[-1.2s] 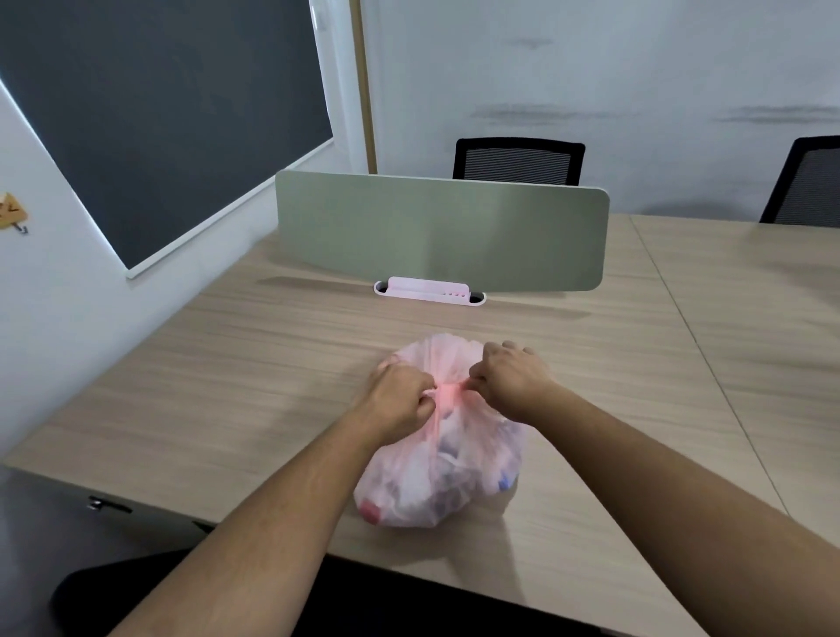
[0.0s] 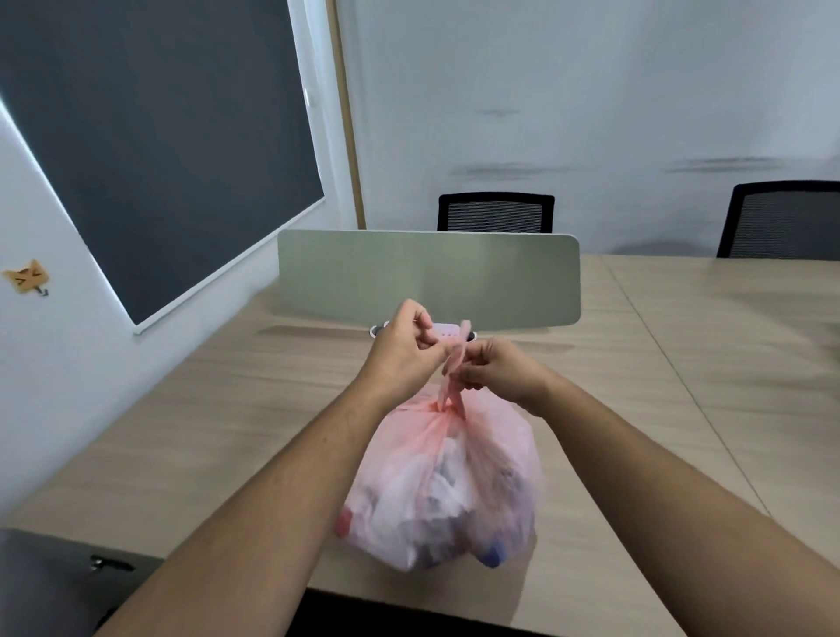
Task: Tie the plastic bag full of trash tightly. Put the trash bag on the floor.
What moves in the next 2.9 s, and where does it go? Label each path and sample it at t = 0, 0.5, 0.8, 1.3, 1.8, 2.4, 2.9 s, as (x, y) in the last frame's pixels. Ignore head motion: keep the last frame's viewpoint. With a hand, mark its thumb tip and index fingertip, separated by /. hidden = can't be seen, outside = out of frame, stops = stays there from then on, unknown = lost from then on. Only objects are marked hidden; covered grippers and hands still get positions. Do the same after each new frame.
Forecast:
pink plastic trash bag: (442, 475) (493, 472) (293, 451) hidden outside outside outside
left hand: (460, 345)/(432, 330) (397, 358)/(396, 365) outside/(15, 440) unknown
right hand: (459, 375)/(448, 381) (451, 336)/(449, 346) (444, 295)/(430, 301) unknown

